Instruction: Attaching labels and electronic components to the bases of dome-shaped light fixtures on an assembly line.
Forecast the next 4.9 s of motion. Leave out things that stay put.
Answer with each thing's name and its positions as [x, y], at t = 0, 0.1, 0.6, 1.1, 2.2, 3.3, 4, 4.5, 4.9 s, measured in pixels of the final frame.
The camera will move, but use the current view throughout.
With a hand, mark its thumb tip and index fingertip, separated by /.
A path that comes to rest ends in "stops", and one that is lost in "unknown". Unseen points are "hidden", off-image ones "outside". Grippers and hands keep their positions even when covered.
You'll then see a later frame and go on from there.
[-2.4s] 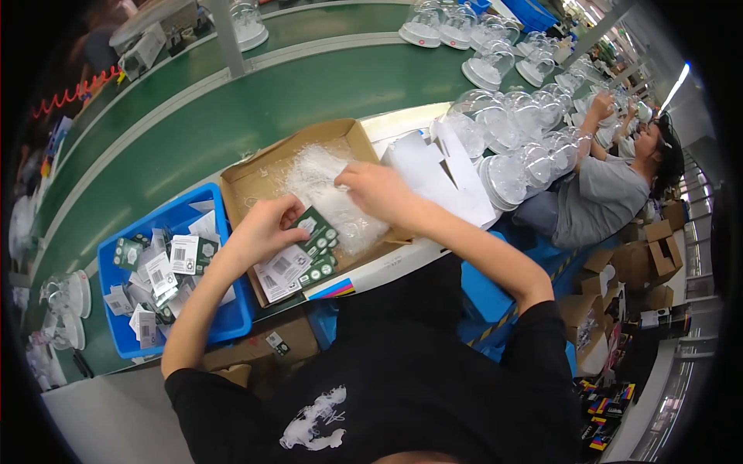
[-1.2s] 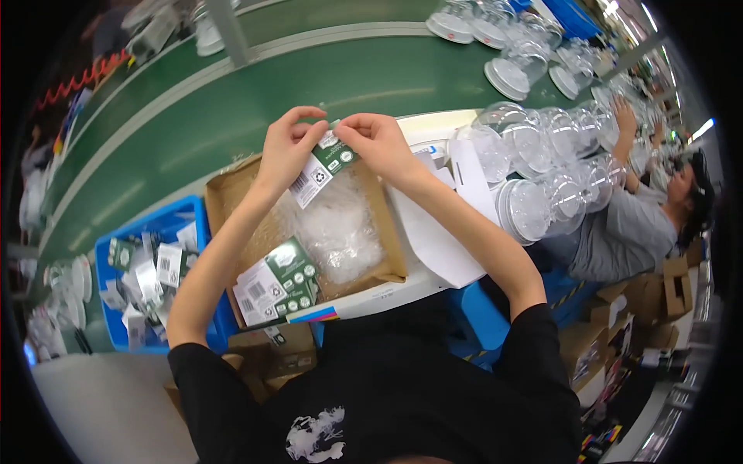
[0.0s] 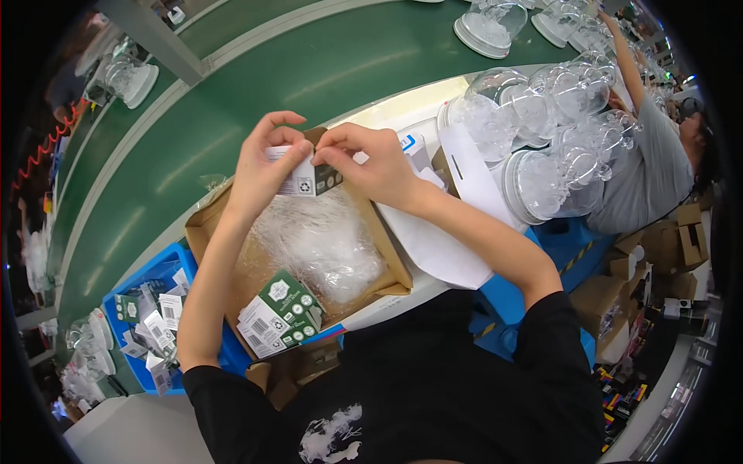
green and white folded barcode tag: [304, 173] [295, 164] [313, 167] [326, 162] [313, 168] [330, 167] [342, 169] [331, 183] [319, 161]
left hand: [310, 145]/[304, 124] [296, 136]/[292, 117] [302, 145]/[298, 121] [313, 148]/[315, 142] [307, 147]/[311, 141] [324, 151]/[320, 143] [329, 153]/[325, 148] [334, 158]/[325, 157] [316, 143]/[308, 143]
right hand: [325, 157]/[322, 152] [325, 158]/[321, 152] [327, 155]/[322, 148] [335, 126]/[332, 129] [326, 144]/[320, 144] [344, 141]/[338, 143] [344, 139]/[337, 140] [344, 145]/[339, 145] [354, 122]/[346, 122]

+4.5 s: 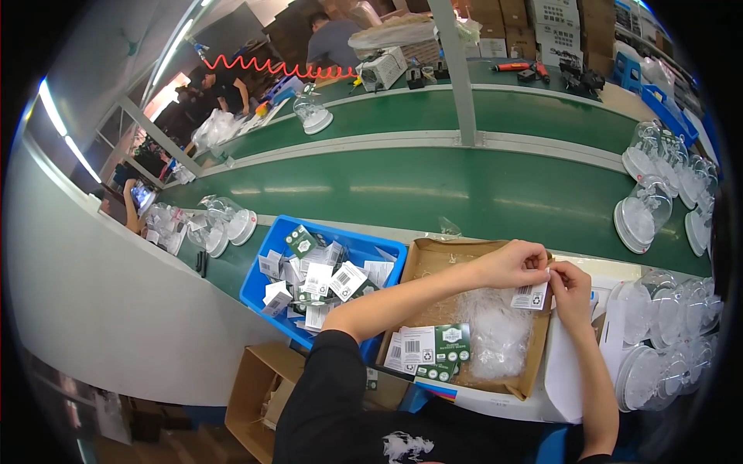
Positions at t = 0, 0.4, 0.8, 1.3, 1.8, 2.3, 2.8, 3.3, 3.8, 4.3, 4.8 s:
green and white folded barcode tag: [529, 292] [533, 273] [532, 270] [533, 286] [530, 292] [528, 281] [531, 279] [530, 281] [530, 284] [539, 281] [569, 207]
left hand: [546, 277]/[540, 272] [543, 259]/[536, 256] [537, 251]/[532, 246] [540, 261]/[534, 259] [549, 264]/[544, 262] [538, 257]/[543, 248] [536, 257]/[539, 244] [538, 259]/[541, 246] [534, 262]/[533, 251] [541, 261]/[544, 238] [580, 194]/[579, 177]
right hand: [551, 272]/[548, 270] [566, 260]/[561, 257] [561, 267]/[556, 259] [552, 273]/[550, 267] [554, 275]/[551, 274] [551, 263]/[548, 253] [549, 265]/[547, 257] [546, 267]/[544, 262] [543, 272]/[541, 266] [557, 248]/[552, 244] [601, 185]/[600, 182]

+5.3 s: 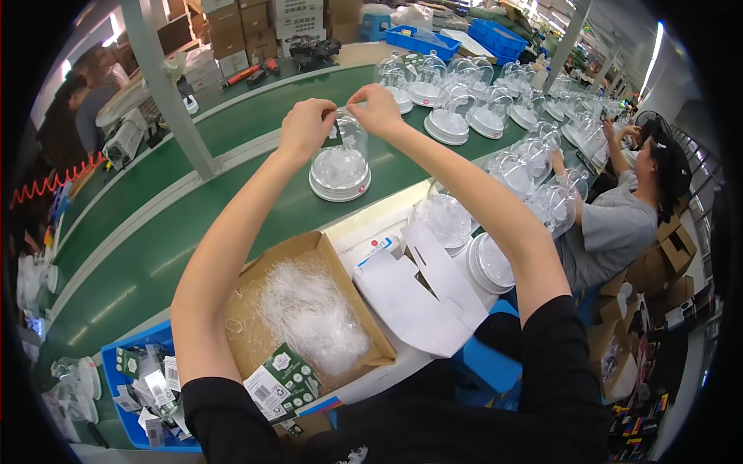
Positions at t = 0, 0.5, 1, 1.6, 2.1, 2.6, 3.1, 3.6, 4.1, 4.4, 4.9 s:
green and white folded barcode tag: [331, 132] [330, 135] hidden hidden hidden hidden [244, 136] hidden hidden hidden hidden
clear dome light with white base: [340, 162] [340, 162] [340, 162] [340, 162] [340, 162] [340, 162] [282, 163] [243, 112] [243, 116] [227, 118] [227, 118]
left hand: [333, 115]/[332, 109] [323, 121]/[322, 116] [321, 125]/[319, 119] [324, 132]/[328, 125] [319, 135]/[320, 128] [301, 134]/[300, 128] [266, 111]/[267, 106] [244, 85]/[238, 82] [250, 97]/[243, 82] [262, 135]/[262, 119] [232, 356]/[228, 343]
right hand: [349, 108]/[350, 107] [344, 116]/[346, 117] [342, 115]/[343, 115] [336, 124]/[340, 120] [324, 134]/[327, 129] [317, 135]/[320, 130] [426, 258]/[424, 252] [472, 286]/[471, 284] [478, 287]/[475, 284] [476, 294]/[473, 289] [352, 333]/[343, 321]

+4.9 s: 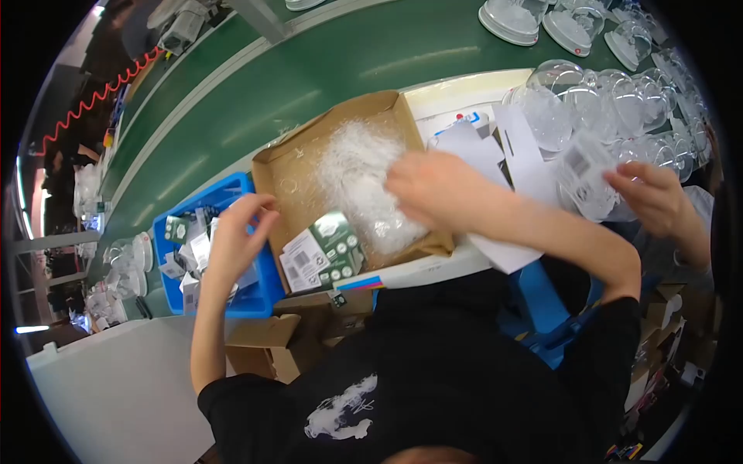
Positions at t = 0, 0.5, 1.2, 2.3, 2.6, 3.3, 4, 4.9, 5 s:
green and white barcode tag: [317, 247] [316, 231] [335, 230] [445, 267] [443, 263] [436, 265] [442, 288] [457, 329] [441, 325]
small white printed label: hidden [491, 167] [465, 198] [486, 241] [478, 237] [470, 236] [472, 240] [461, 280] [460, 289]
left hand: [276, 216]/[274, 202] [314, 242]/[309, 216] [348, 226]/[353, 195] [419, 260]/[450, 251] [414, 258]/[441, 251] [430, 274]/[443, 242] [429, 244]/[431, 234] [433, 287]/[440, 281] [427, 290]/[431, 289]
right hand: [412, 208]/[405, 192] [389, 175]/[391, 170] [502, 234]/[501, 204] [470, 275]/[461, 253] [466, 272]/[464, 259] [467, 259]/[472, 251] [453, 271]/[454, 254] [458, 292]/[473, 291] [457, 301]/[472, 301]

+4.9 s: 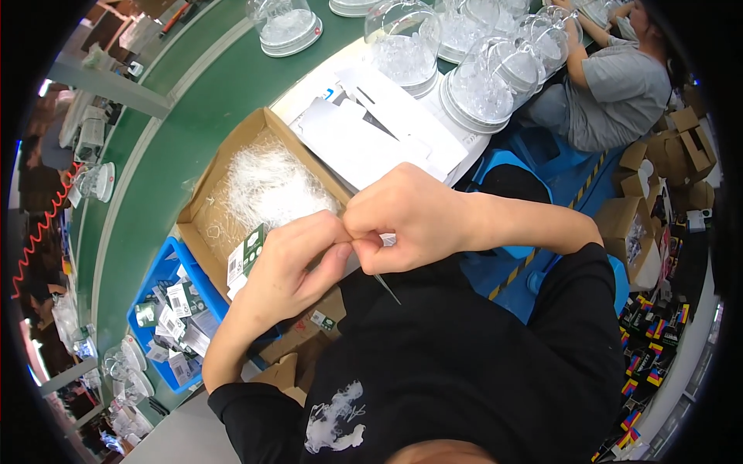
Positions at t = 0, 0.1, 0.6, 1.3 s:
green and white barcode tag: [383, 282] [363, 284] [365, 288] [374, 275]
small white printed label: [387, 240] [389, 249] [411, 280] [377, 269]
left hand: [342, 253]/[344, 245] [337, 259]/[339, 256] [333, 253]/[332, 273] [336, 252]/[338, 246]
right hand: [367, 247]/[381, 239] [369, 256]/[383, 248] [371, 263]/[392, 252] [342, 250]/[371, 261]

